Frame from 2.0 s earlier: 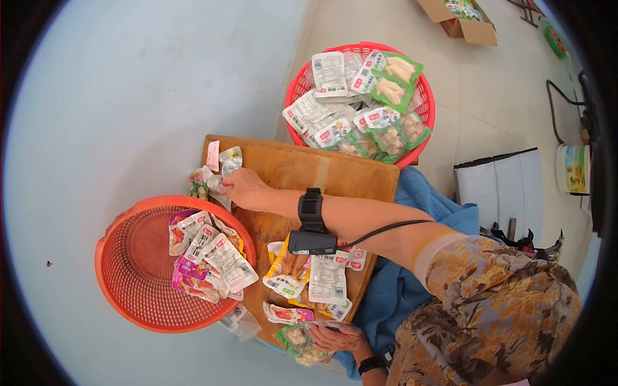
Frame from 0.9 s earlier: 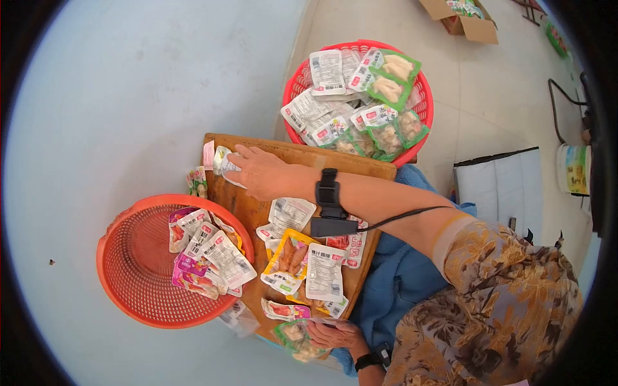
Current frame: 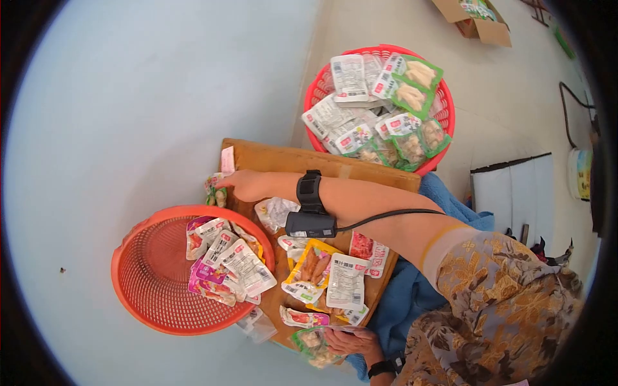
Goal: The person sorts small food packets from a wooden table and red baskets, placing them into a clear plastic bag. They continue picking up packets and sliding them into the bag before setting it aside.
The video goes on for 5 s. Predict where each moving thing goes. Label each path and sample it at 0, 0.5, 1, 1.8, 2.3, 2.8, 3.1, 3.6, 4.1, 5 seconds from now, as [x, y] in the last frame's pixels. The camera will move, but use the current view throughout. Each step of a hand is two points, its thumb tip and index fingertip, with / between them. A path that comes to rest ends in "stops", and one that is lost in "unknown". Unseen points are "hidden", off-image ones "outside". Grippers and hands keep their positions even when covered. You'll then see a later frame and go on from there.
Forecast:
green snack packet with white top: [215, 189] [214, 182] [254, 202] [381, 318] [383, 336] [365, 348] [352, 355] [319, 351] [307, 339] [310, 347]
clear zip bag of green packets: [321, 345] [319, 351] [322, 352] [326, 351] [327, 350] [327, 361] [325, 364] [324, 362] [322, 358] [329, 345]
left hand: [355, 330]/[333, 328] [355, 332]/[333, 331] [352, 334]/[333, 331] [374, 336]/[353, 344] [361, 342]/[360, 344] [358, 354]/[351, 355] [356, 357]/[348, 359] [358, 355]/[352, 357] [357, 355]/[351, 356] [366, 350]/[353, 351]
right hand: [239, 193]/[215, 189] [221, 191]/[220, 185] [261, 180]/[256, 166] [395, 302]/[377, 294] [399, 325]/[379, 316] [382, 338]/[362, 334] [368, 347]/[349, 340] [332, 348]/[318, 340] [319, 334]/[307, 327] [349, 315]/[341, 310]

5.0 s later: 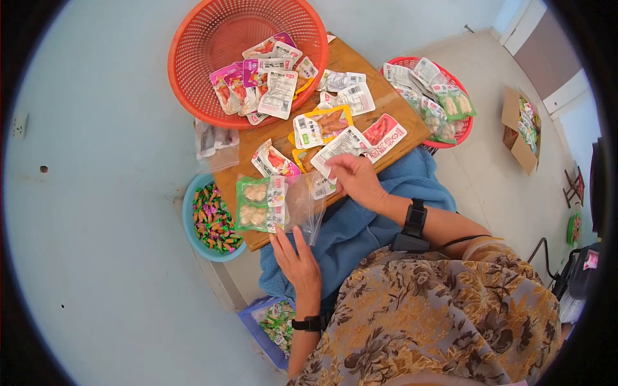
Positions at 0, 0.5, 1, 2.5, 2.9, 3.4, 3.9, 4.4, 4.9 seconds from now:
clear zip bag of green packets: [278, 205] [275, 206] [242, 257] [285, 294] [287, 291] [289, 293] [280, 302] [287, 295] [287, 299]
left hand: [302, 246]/[296, 229] [298, 242]/[291, 224] [186, 285]/[191, 262] [275, 295]/[261, 289] [275, 295]/[270, 297] [280, 300]/[273, 303] [264, 326]/[255, 324] [289, 307]/[285, 306] [293, 316]/[288, 316]
right hand: [333, 173]/[327, 167] [324, 181]/[305, 174] [249, 214]/[240, 212] [291, 276]/[289, 275] [294, 281]/[291, 278] [298, 279]/[297, 278] [301, 282]/[300, 281] [302, 288]/[300, 284] [317, 299]/[298, 290]

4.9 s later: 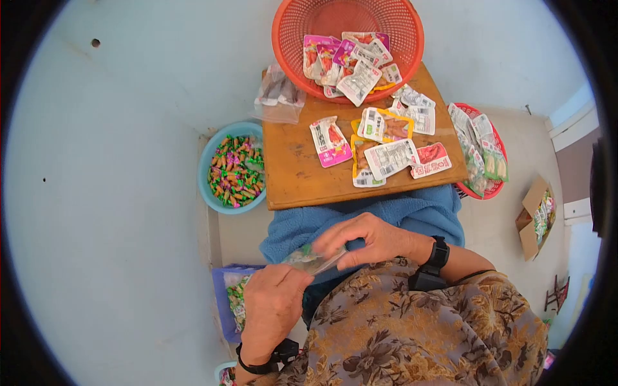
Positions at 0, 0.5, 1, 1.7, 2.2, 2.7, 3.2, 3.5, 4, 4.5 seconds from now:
clear zip bag of green packets: [311, 261] [314, 257] [315, 268] [331, 256] [408, 202] [469, 162] [470, 141] [475, 139] stops
left hand: [307, 282]/[304, 279] [296, 241]/[292, 244] [306, 247]/[304, 246] [290, 229]/[303, 231] [401, 210]/[379, 189] [458, 185]/[441, 174] [400, 203]/[393, 198] [383, 211]/[381, 208] [373, 209]/[376, 206] [320, 222]/[326, 217]
right hand: [342, 271]/[325, 256] [341, 275]/[324, 267] [349, 266]/[326, 239] [353, 231]/[354, 233] [424, 189]/[418, 195] [485, 174]/[479, 159] [476, 152]/[487, 150] [481, 154]/[485, 142] [474, 145]/[477, 133] [398, 187]/[397, 165]

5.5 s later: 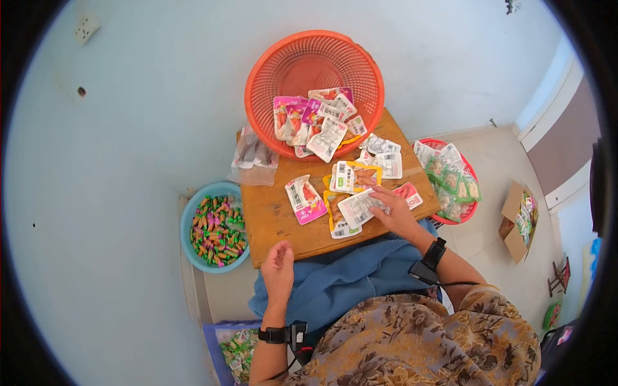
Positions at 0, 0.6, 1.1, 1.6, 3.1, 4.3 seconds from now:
clear zip bag: hidden hidden [258, 149] [255, 147] [274, 166] [291, 258]
left hand: [289, 249]/[287, 242] [258, 158]/[240, 143] [251, 141]/[249, 139] [259, 140]/[254, 137] [292, 220]/[294, 212] [305, 290]/[300, 289]
right hand: [372, 210]/[372, 196] [395, 210]/[394, 199] [404, 232]/[403, 220] [398, 235]/[398, 223] [383, 220]/[375, 210] [333, 250]/[331, 241]

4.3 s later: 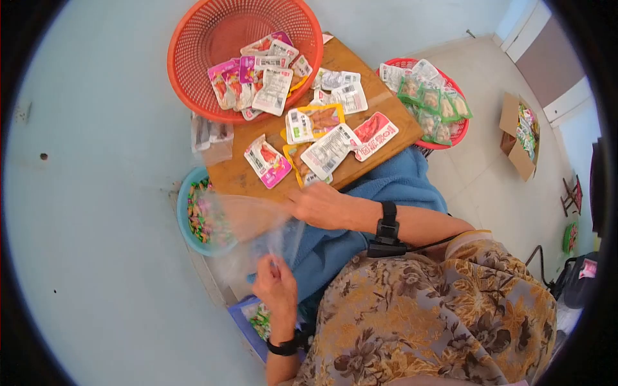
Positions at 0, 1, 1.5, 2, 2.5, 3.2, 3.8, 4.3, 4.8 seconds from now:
clear zip bag: [251, 234] [277, 229] [268, 231] [266, 230] [266, 227] [265, 226] [266, 227] [267, 219] [262, 216]
pink and white snack packet: [330, 151] [330, 151] [330, 151] [327, 149] [344, 118] [361, 155] [377, 169] [353, 191] [307, 214]
left hand: [281, 261]/[273, 262] [296, 242]/[291, 240] [284, 243]/[279, 241] [281, 242]/[277, 241] [280, 237]/[277, 236] [282, 235]/[279, 235] [282, 236]/[279, 235] [281, 225]/[278, 224] [287, 221]/[282, 218]
right hand: [289, 216]/[282, 208] [310, 210]/[308, 205] [336, 177]/[326, 165] [341, 156]/[329, 144] [355, 122]/[352, 121] [359, 155]/[352, 143] [383, 167]/[384, 164] [373, 184]/[364, 181] [323, 216]/[310, 207]

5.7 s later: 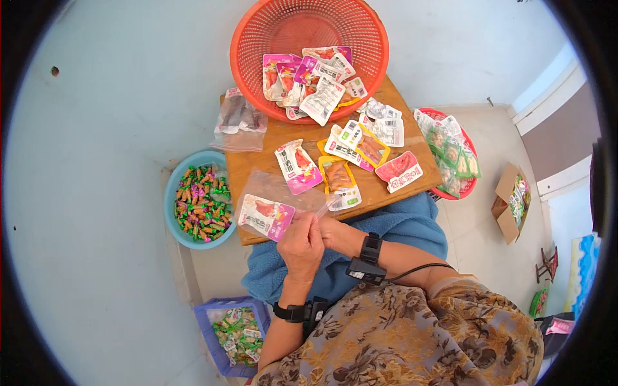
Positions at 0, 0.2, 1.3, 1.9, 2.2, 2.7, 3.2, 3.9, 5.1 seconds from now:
clear zip bag: [280, 206] [279, 206] [284, 209] [284, 209] [284, 208] [286, 207] [288, 208] [294, 207] [297, 207]
pink and white snack packet: [298, 166] [298, 166] [293, 163] [371, 222] [331, 230] [280, 197] [270, 192] [278, 188] [279, 188]
yellow sausage snack packet: [364, 143] [364, 143] [364, 143] [364, 143] [364, 143] [364, 143] [364, 143] [371, 146] [382, 132]
left hand: [314, 220]/[311, 215] [311, 220]/[306, 215] [308, 229]/[304, 225] [312, 223]/[308, 221] [310, 227]/[307, 221] [316, 231]/[313, 223] stops
right hand: [301, 217]/[291, 218] [292, 220]/[286, 217] [303, 166]/[308, 161] [387, 205]/[385, 203] [349, 218]/[340, 217] [300, 195]/[290, 190] [295, 201]/[294, 198] [362, 180]/[356, 170] [358, 154]/[361, 131]

